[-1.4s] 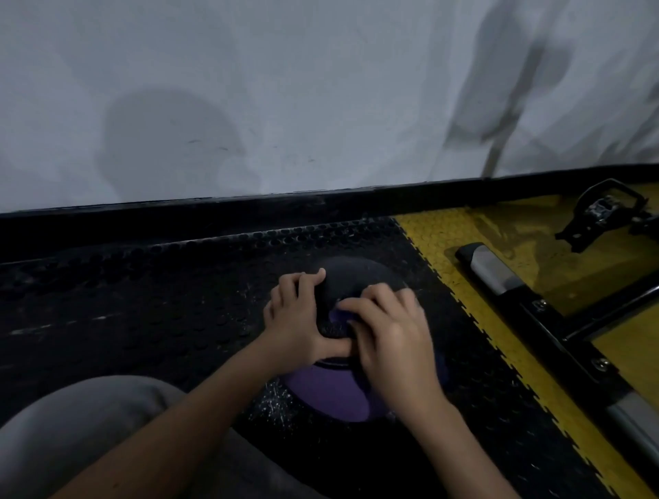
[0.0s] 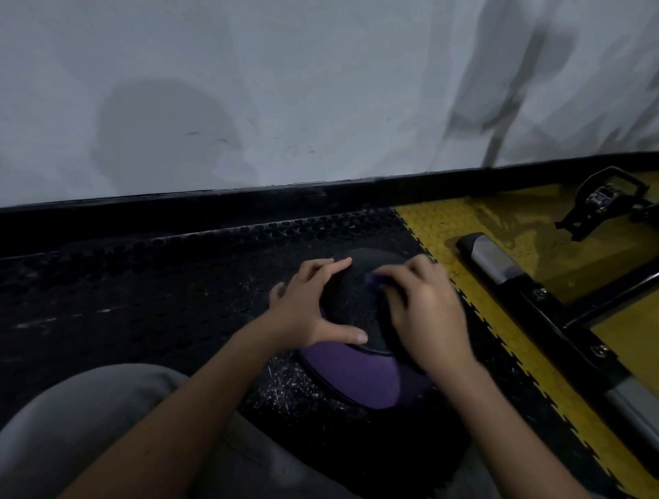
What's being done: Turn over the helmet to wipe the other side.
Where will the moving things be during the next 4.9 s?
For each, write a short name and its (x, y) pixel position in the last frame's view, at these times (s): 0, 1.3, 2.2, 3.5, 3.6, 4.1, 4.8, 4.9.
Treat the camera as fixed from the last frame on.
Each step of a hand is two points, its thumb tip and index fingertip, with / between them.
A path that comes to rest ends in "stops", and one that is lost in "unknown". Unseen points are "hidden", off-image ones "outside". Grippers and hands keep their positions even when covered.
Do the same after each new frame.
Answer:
black and purple medicine ball: (366, 329) (352, 349) (325, 332) (325, 333) (324, 332) (321, 329) (359, 324) (358, 324)
dark blue towel: (377, 284) (393, 306) (373, 319) (398, 329) (380, 326) (405, 343) (439, 326) (437, 323)
left hand: (371, 344)/(358, 256) (361, 337)/(347, 270) (321, 260)/(329, 252) (326, 265)/(325, 253) (325, 264)/(325, 252) (287, 243)/(291, 274) (305, 258)/(334, 284) (304, 257)/(324, 280)
right hand: (386, 283)/(375, 272) (400, 311)/(393, 295) (371, 317)/(363, 294) (402, 299)/(397, 286) (389, 298)/(382, 284) (397, 316)/(382, 332) (434, 305)/(425, 304) (434, 303)/(427, 302)

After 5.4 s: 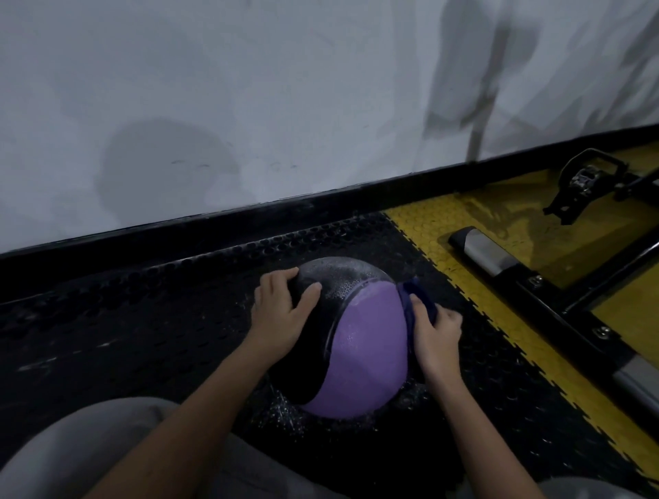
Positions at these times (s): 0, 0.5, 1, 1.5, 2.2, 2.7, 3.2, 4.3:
black and purple medicine ball: (339, 337) (342, 340) (348, 341) (347, 338) (351, 337) (352, 338) (356, 339) (366, 343)
dark blue towel: (413, 307) (405, 294) (386, 319) (369, 324) (422, 308) (434, 317) (419, 299) (404, 309)
left hand: (321, 279)/(297, 265) (324, 296)/(309, 267) (356, 332)/(323, 267) (355, 325)/(321, 264) (361, 325)/(325, 263) (352, 318)/(333, 268) (359, 329)/(339, 271) (384, 339)/(361, 277)
right hand: (407, 288)/(403, 308) (403, 291)/(392, 281) (393, 309)/(382, 294) (377, 315)/(367, 300) (415, 281)/(410, 278) (424, 287)/(415, 286) (415, 279)/(408, 270) (407, 296)/(399, 288)

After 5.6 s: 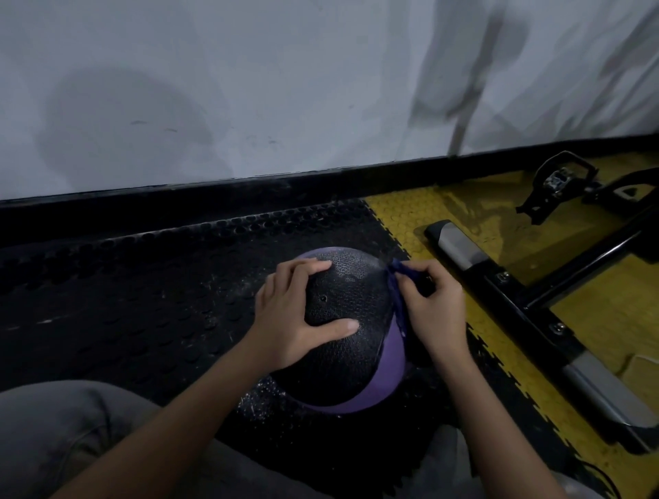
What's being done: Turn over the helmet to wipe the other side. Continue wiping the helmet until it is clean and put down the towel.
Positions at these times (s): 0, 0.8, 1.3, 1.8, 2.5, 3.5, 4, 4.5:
black and purple medicine ball: (337, 330) (333, 329) (331, 331) (336, 331) (335, 332) (343, 335) (339, 331) (348, 338)
dark blue towel: (398, 290) (351, 314) (316, 296) (342, 280) (340, 277) (342, 298) (290, 293) (282, 303)
left hand: (356, 328)/(336, 264) (337, 288)/(329, 259) (300, 267)/(299, 266) (332, 286)/(344, 271) (332, 279)/(336, 266) (345, 299)/(352, 285) (286, 268)/(288, 257) (279, 271)/(285, 267)
right hand: (397, 272)/(396, 266) (380, 285)/(373, 257) (386, 292)/(392, 276) (385, 292)/(394, 270) (380, 289)/(393, 272) (383, 275)/(395, 265) (378, 270)/(392, 261) (390, 281)/(389, 266)

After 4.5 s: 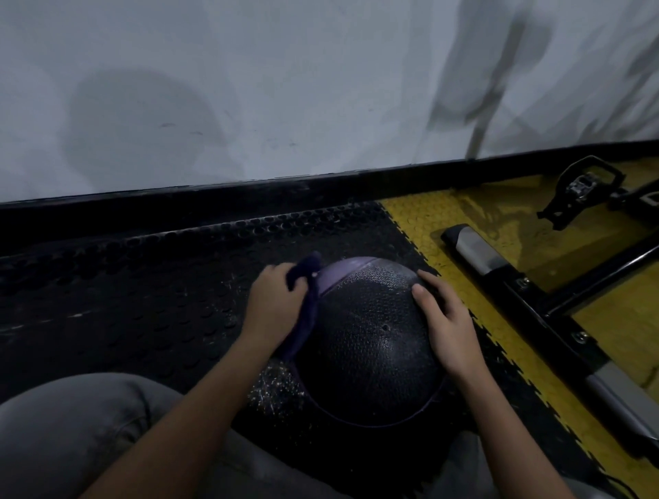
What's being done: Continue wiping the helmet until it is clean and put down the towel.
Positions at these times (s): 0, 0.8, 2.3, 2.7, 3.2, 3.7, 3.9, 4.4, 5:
black and purple medicine ball: (370, 341) (368, 335) (365, 340) (363, 342) (357, 347) stops
dark blue towel: (305, 303) (337, 285) (304, 278) (302, 273) (338, 276) (334, 275) (302, 267) (306, 263) (331, 278)
left hand: (302, 272)/(308, 268) (334, 277)/(336, 267) (307, 270)/(311, 268) (304, 264)/(310, 267) (339, 269)/(341, 264) (333, 268)/(334, 260) (304, 265)/(312, 263) (309, 264)/(316, 261) (334, 274)/(332, 262)
right hand: (413, 285)/(411, 270) (417, 272)/(418, 263) (409, 287)/(411, 274) (393, 308)/(404, 270) (371, 351)/(398, 270) (372, 347)/(396, 271) (364, 343)/(390, 270) (362, 339)/(390, 269) (367, 332)/(395, 268)

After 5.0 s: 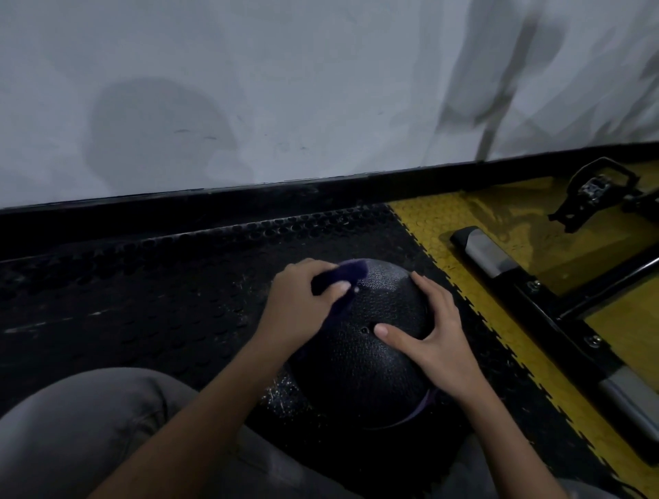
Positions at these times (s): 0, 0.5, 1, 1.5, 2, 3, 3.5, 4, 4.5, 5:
black and purple medicine ball: (367, 343) (366, 345) (346, 345) (347, 345) (345, 344) (341, 342) (342, 340) (343, 341) (344, 341) (351, 340)
dark blue towel: (341, 279) (345, 278) (329, 272) (340, 280) (345, 288) (329, 252) (321, 250) (317, 251) (307, 253) (285, 276)
left hand: (344, 275)/(342, 263) (345, 276)/(347, 265) (330, 273)/(332, 260) (342, 281)/(343, 265) (348, 287)/(355, 272) (326, 254)/(331, 251) (321, 250)/(326, 246) (319, 250)/(323, 249) (308, 256)/(312, 257) (293, 270)/(292, 287)
right hand: (376, 332)/(404, 269) (384, 373)/(406, 272) (351, 379)/(380, 273) (354, 377)/(382, 273) (351, 374)/(380, 271) (345, 374)/(375, 272) (345, 375)/(372, 271) (345, 376)/(372, 272) (349, 378)/(375, 273) (364, 368)/(385, 270)

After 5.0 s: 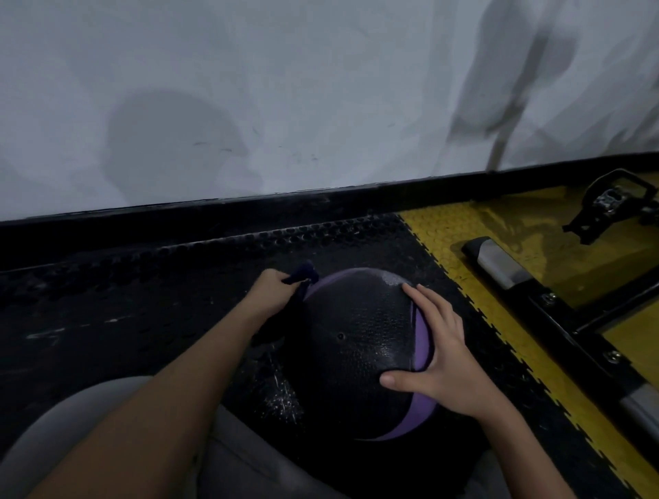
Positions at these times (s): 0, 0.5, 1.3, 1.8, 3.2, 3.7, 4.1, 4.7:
black and purple medicine ball: (367, 354) (376, 348) (381, 346) (380, 345) (359, 349) (374, 341) (380, 332) (390, 333)
dark blue towel: (299, 286) (301, 305) (306, 309) (312, 307) (325, 269) (336, 298) (356, 298) (358, 292)
left hand: (307, 280)/(305, 297) (308, 293)/(309, 304) (305, 288)/(309, 296) (313, 277)/(319, 288) (332, 262)/(332, 263) (345, 273)/(341, 271) (364, 281)/(359, 275) (365, 278)/(367, 265)
right hand: (381, 382)/(400, 283) (411, 358)/(424, 277) (413, 355)/(427, 278) (408, 353)/(425, 278) (378, 364)/(398, 273) (426, 322)/(420, 296) (408, 283)/(421, 260) (420, 284)/(419, 260)

